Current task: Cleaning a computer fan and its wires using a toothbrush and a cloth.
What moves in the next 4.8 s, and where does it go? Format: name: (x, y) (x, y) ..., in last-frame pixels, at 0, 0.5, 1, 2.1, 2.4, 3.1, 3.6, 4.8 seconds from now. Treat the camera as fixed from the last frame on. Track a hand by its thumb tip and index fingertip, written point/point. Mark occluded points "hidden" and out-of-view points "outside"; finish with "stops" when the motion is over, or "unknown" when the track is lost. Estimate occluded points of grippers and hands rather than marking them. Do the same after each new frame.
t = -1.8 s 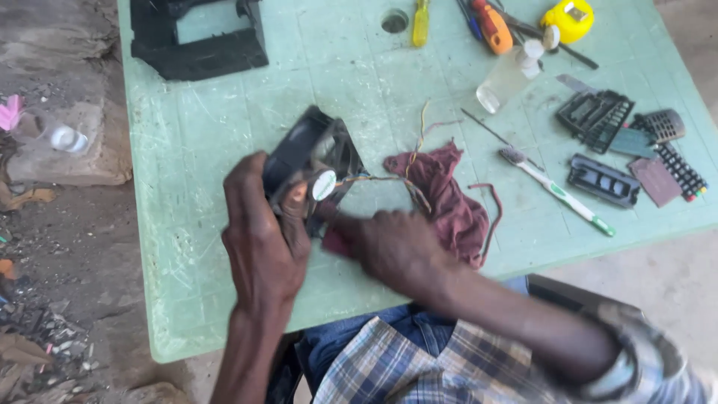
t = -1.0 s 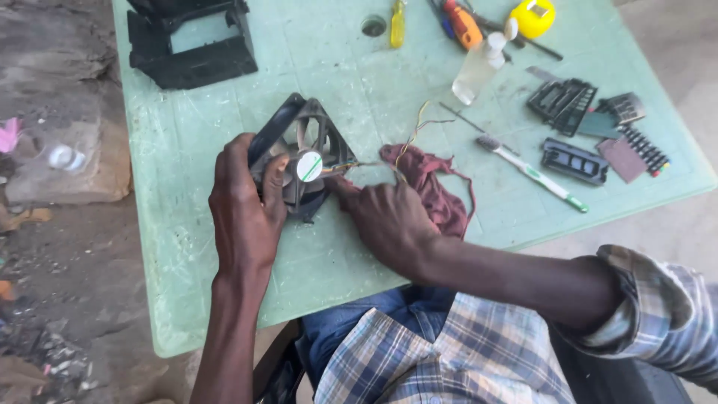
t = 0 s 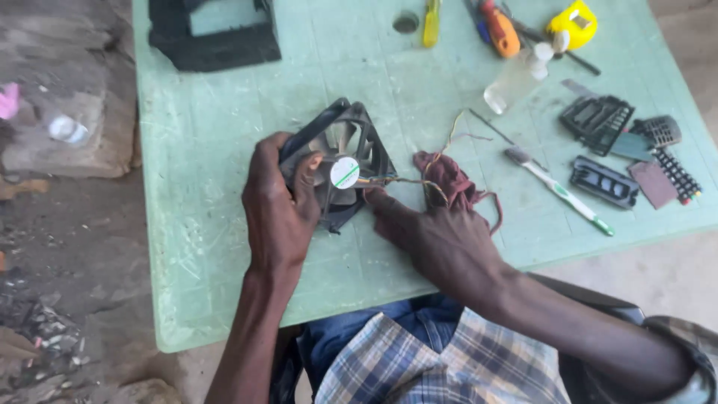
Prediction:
black computer fan with wires: (338, 165) (338, 158) (339, 155) (347, 163) (355, 156) (340, 156) (325, 155) (324, 152)
maroon cloth: (449, 189) (450, 209) (454, 220) (447, 233) (450, 243) (455, 226) (452, 247) (427, 242)
left hand: (319, 152)/(291, 135) (311, 151)/(291, 137) (315, 147)/(295, 136) (320, 164)/(297, 160) (328, 158)/(300, 159) (308, 162)/(285, 159) (287, 160)/(271, 162) (294, 168)/(276, 163)
right hand: (397, 225)/(368, 199) (390, 243)/(355, 209) (384, 245)/(352, 206) (371, 266)/(334, 218) (363, 261)/(332, 196) (414, 269)/(385, 250) (498, 221)/(495, 199) (327, 218)/(335, 219)

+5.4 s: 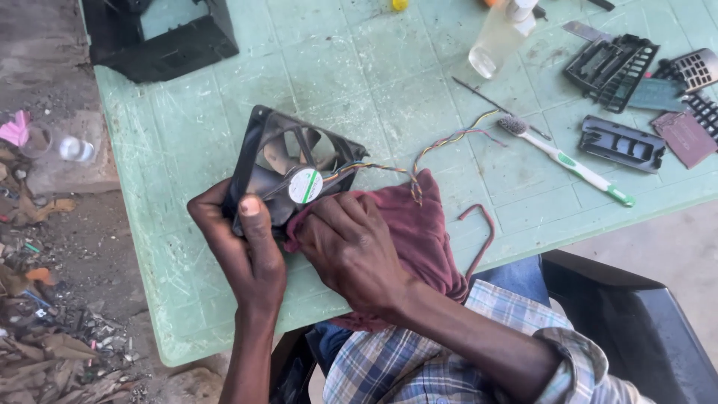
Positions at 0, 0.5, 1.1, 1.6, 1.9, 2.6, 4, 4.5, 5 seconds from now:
black computer fan with wires: (294, 174) (261, 208) (267, 198) (279, 197) (276, 187) (264, 186) (300, 184) (332, 135) (320, 137)
maroon cloth: (413, 238) (409, 240) (403, 246) (410, 246) (381, 271) (391, 271) (395, 253) (394, 293) (392, 281)
left hand: (246, 199)/(243, 192) (240, 244)/(210, 169) (215, 194)/(219, 196) (234, 208)/(228, 201) (238, 206)/(222, 197) (214, 177)/(213, 188) (281, 156)/(247, 176) (351, 135)/(288, 121) (334, 123)/(273, 108)
right hand: (299, 232)/(306, 232) (308, 244)/(305, 251) (302, 283)/(257, 261) (311, 274)/(284, 248) (346, 233)/(319, 211) (409, 228)/(407, 226) (388, 180)/(392, 181) (346, 201)/(373, 206) (338, 185)/(340, 180)

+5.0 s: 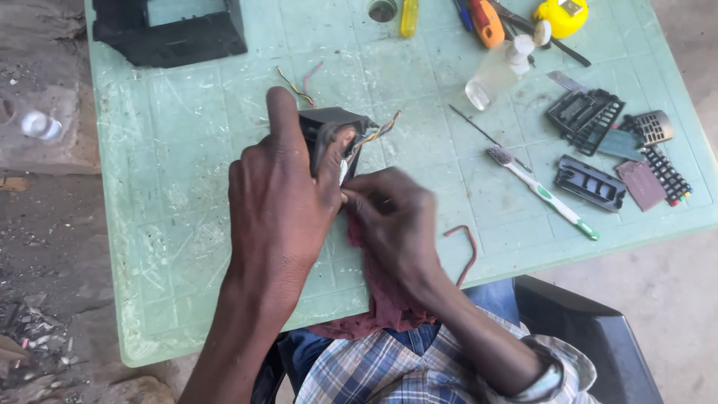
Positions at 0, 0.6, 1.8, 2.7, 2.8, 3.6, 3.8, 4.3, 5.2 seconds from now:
black computer fan with wires: (334, 146) (324, 163) (329, 169) (320, 173) (317, 171) (297, 187) (300, 186) (317, 191) (314, 176)
maroon cloth: (387, 292) (373, 293) (361, 285) (403, 269) (400, 272) (386, 270) (388, 267) (396, 266) (484, 281)
left hand: (349, 134)/(292, 113) (348, 153)/(288, 121) (353, 161)/(295, 135) (312, 103)/(273, 109) (302, 109)/(281, 93) (260, 132)/(273, 139) (265, 127)/(274, 135) (317, 146)/(320, 139) (344, 244)/(238, 159)
right hand: (342, 194)/(345, 189) (336, 224)/(347, 224) (315, 234)/(316, 228) (362, 186)/(362, 160) (340, 188)/(342, 178) (327, 139)/(333, 141) (310, 143)/(318, 136) (403, 185)/(398, 180) (600, 190)/(591, 174)

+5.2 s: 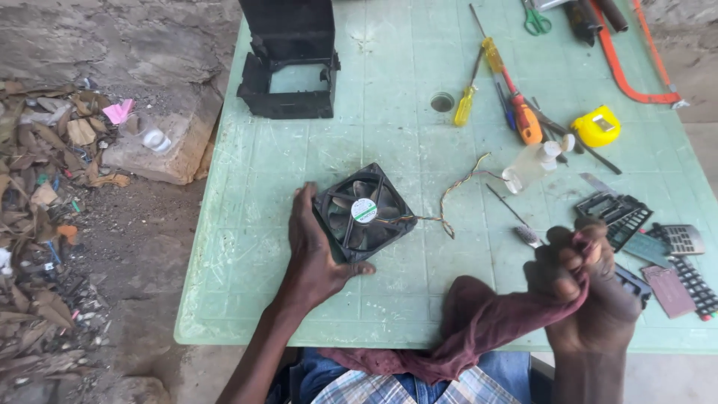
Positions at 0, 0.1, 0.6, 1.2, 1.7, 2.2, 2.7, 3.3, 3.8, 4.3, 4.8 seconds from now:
black computer fan with wires: (363, 212) (364, 206) (374, 226) (377, 231) (366, 218) (376, 213) (386, 208) (373, 197) (376, 195) (394, 195) (401, 200)
maroon cloth: (488, 323) (485, 323) (459, 312) (459, 318) (457, 307) (445, 316) (440, 302) (429, 294) (435, 311) (442, 319) (443, 329)
left hand: (375, 271)/(309, 188) (371, 256)/(312, 181) (358, 285)/(364, 190) (353, 261)/(378, 217) (333, 228)/(353, 195) (327, 225)/(374, 177) (348, 228)/(394, 182) (333, 221)/(372, 158) (338, 217)/(372, 151) (344, 224)/(407, 152) (348, 222)/(420, 155)
right hand: (593, 262)/(588, 249) (576, 272)/(578, 256) (398, 226)/(404, 221) (408, 233)/(400, 232) (408, 224)/(412, 220) (404, 223)/(413, 222) (401, 244)/(407, 229) (387, 238)/(403, 219) (392, 246)/(419, 233) (463, 229)/(420, 211) (438, 233)/(425, 229)

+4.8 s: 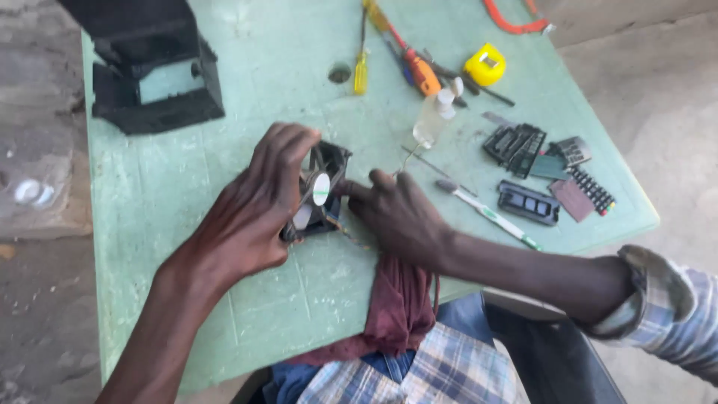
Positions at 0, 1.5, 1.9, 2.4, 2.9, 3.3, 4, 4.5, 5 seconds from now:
black computer fan with wires: (317, 191) (308, 185) (308, 188) (285, 186) (294, 189) (299, 189) stops
maroon cloth: (398, 303) (388, 322) (386, 317) (384, 286) (398, 296) (403, 278) (379, 292) (373, 292) (368, 284)
left hand: (271, 228)/(321, 139) (278, 185)/(262, 162) (287, 179)/(280, 151) (255, 176)/(248, 150) (264, 191)/(246, 163) (283, 196)/(257, 170) (289, 184)/(261, 158) (288, 186)/(260, 162) (280, 185)/(255, 161)
right hand: (371, 211)/(358, 210) (334, 265)/(333, 272) (363, 258)/(353, 258) (370, 246)/(357, 227) (317, 233)/(316, 219) (317, 239)/(312, 239) (313, 226)/(321, 215) (320, 211)/(331, 211) (355, 205)/(364, 207)

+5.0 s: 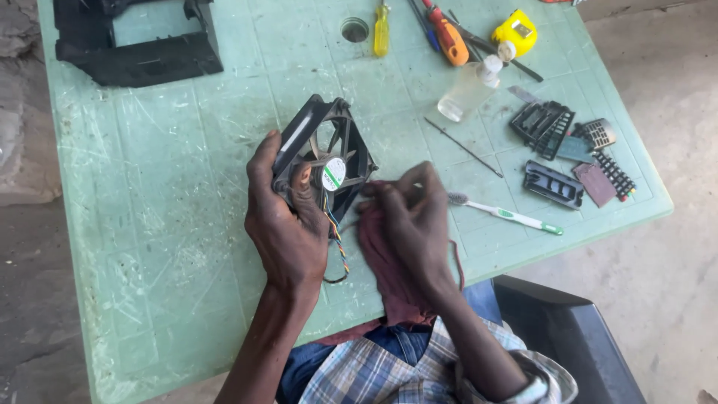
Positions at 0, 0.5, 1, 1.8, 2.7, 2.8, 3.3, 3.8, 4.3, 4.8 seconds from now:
black computer fan with wires: (325, 163) (320, 162) (321, 166) (305, 166) stops
maroon cloth: (395, 275) (432, 266) (412, 299) (435, 276) (432, 279) (425, 294) (428, 278) (400, 298) (399, 316) (401, 318)
left hand: (305, 163)/(273, 133) (290, 161)/(264, 130) (289, 166)/(264, 135) (253, 159)/(246, 139) (252, 158)/(250, 139) (248, 158)/(245, 140) (247, 156)/(250, 144) (248, 151)/(252, 145) (249, 152)/(253, 144) (259, 154)/(261, 148)
right hand: (380, 187)/(391, 190) (332, 212)/(327, 210) (342, 207)/(335, 200) (327, 226)/(323, 219) (337, 217)/(337, 219) (358, 200)/(352, 201) (323, 231)/(319, 224) (324, 225)/(313, 212) (336, 216)/(315, 225) (345, 220)/(321, 221)

